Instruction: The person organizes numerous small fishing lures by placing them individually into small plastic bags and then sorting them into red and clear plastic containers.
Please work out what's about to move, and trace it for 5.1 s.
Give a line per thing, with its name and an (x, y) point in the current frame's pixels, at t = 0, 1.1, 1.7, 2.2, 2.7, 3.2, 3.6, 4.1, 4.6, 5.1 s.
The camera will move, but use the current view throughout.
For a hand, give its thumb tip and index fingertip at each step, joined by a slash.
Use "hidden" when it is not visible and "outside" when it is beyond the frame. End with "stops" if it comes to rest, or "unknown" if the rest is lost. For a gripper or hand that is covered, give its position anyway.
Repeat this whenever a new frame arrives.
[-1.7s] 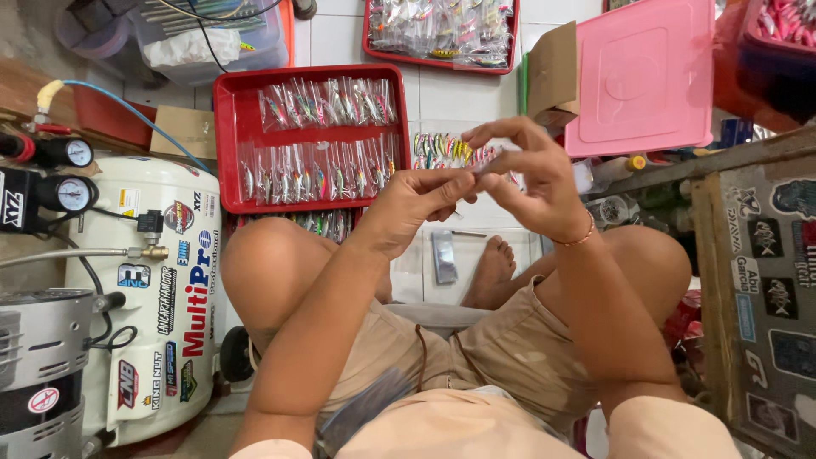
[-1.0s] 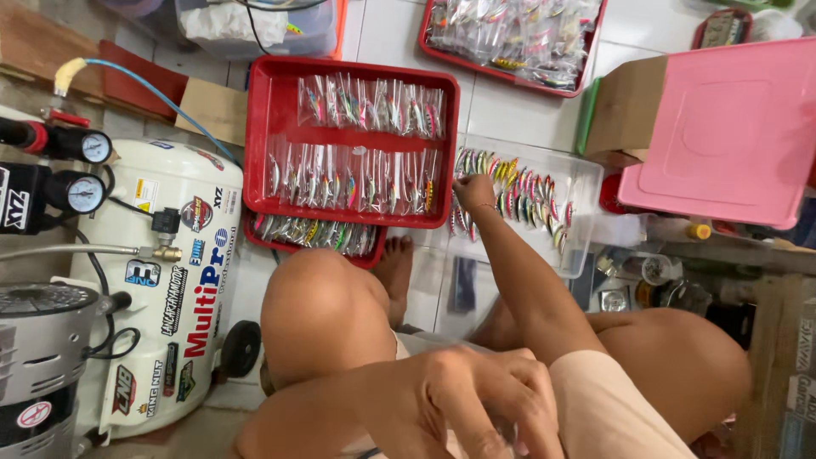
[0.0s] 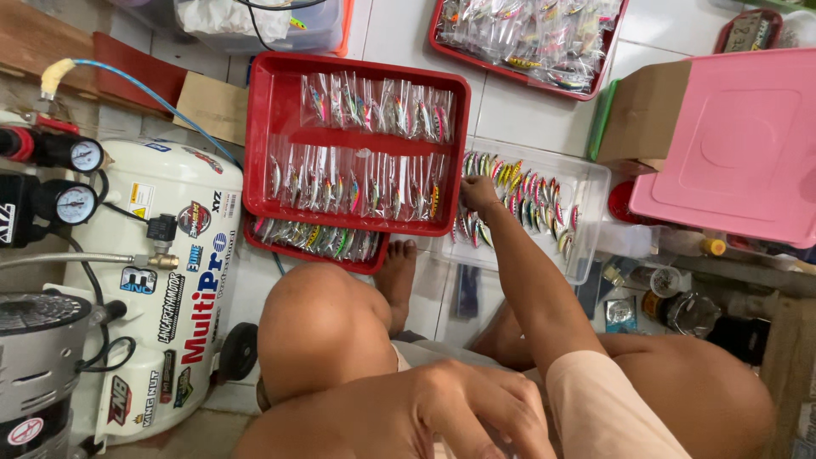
small clear plastic bag: hidden hidden hidden outside (512, 235) (573, 283) (592, 313) (596, 325) (603, 334) (598, 316)
striped fishing lure: hidden hidden hidden (468, 215) (605, 140) (729, 393) (725, 429) (705, 424) (681, 401) (688, 371)
left hand: outside outside outside outside (488, 263)/(494, 235) (555, 293)/(575, 275) (572, 320)/(589, 306) (570, 331)/(594, 315) (581, 351)/(615, 326) (571, 332)/(604, 307)
right hand: (458, 180)/(457, 185) (462, 202)/(459, 207) (459, 196)/(459, 205) (479, 205)/(475, 213) (630, 139)/(629, 135) (777, 380)/(802, 372) (766, 416)/(779, 417) (742, 412)/(738, 400) (705, 377)/(708, 361) (739, 361)/(762, 336)

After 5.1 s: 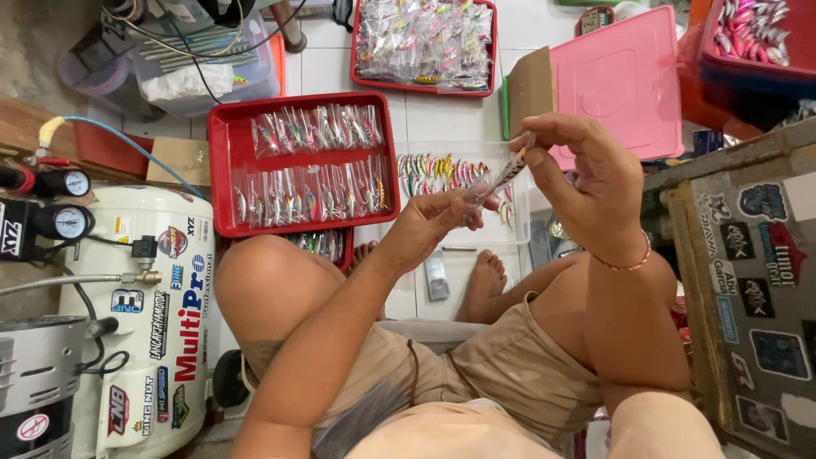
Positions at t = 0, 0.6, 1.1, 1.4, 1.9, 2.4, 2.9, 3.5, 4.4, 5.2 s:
small clear plastic bag: (481, 194) (483, 192) (468, 199) (464, 203) (459, 240) (443, 169) (331, 197) (363, 181) (359, 188) (358, 187)
striped fishing lure: (509, 172) (500, 180) (468, 207) (462, 212) (451, 251) (426, 183) (331, 201) (363, 186) (358, 194) (357, 193)
left hand: (461, 205)/(489, 192) (462, 205)/(489, 193) (453, 189)/(483, 200) (451, 187)/(480, 205) (466, 206)/(490, 229) (431, 199)/(428, 178) (336, 198)/(331, 192) (378, 182)/(371, 153) (374, 167)/(369, 162) (372, 163)/(369, 163)
right hand: (531, 152)/(531, 126) (518, 161)/(513, 137) (484, 180)/(486, 168) (477, 191)/(480, 172) (482, 217)/(476, 225) (495, 150)/(512, 125) (391, 384)/(401, 376) (400, 421)/(412, 419) (398, 414)/(406, 414) (399, 411)/(406, 411)

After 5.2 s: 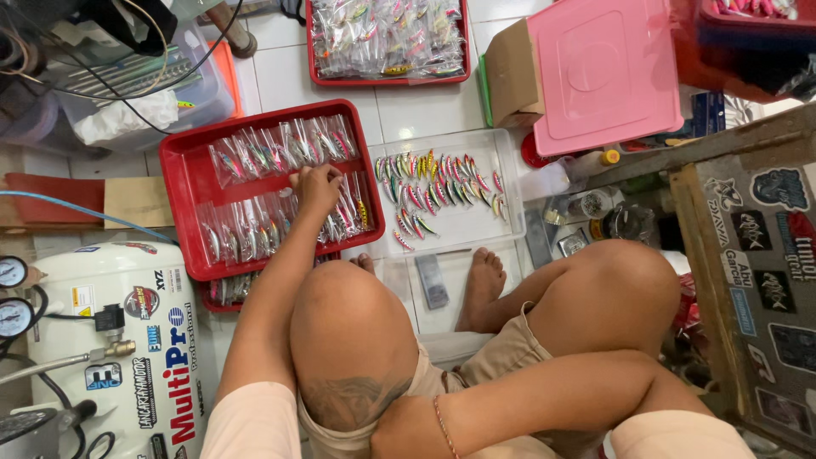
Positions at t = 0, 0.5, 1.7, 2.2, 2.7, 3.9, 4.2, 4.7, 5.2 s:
stack of empty plastic bags: hidden hidden (435, 242) (401, 226) (399, 224) (401, 230) (395, 221) (397, 222) (402, 219)
left hand: (343, 177)/(340, 177) (339, 140)/(340, 139) (419, 227)/(455, 226) (388, 224)/(428, 232) (383, 223)/(421, 236) (386, 231)/(415, 254) (386, 230)/(420, 234) (384, 223)/(416, 247) (383, 218)/(414, 246)
right hand: (403, 455)/(411, 454) outside/(400, 456) (438, 250)/(463, 190) (418, 296)/(403, 245) (415, 282)/(414, 278) (402, 294)/(401, 262) (402, 274)/(403, 251) (404, 277)/(405, 246) (414, 273)/(415, 272)

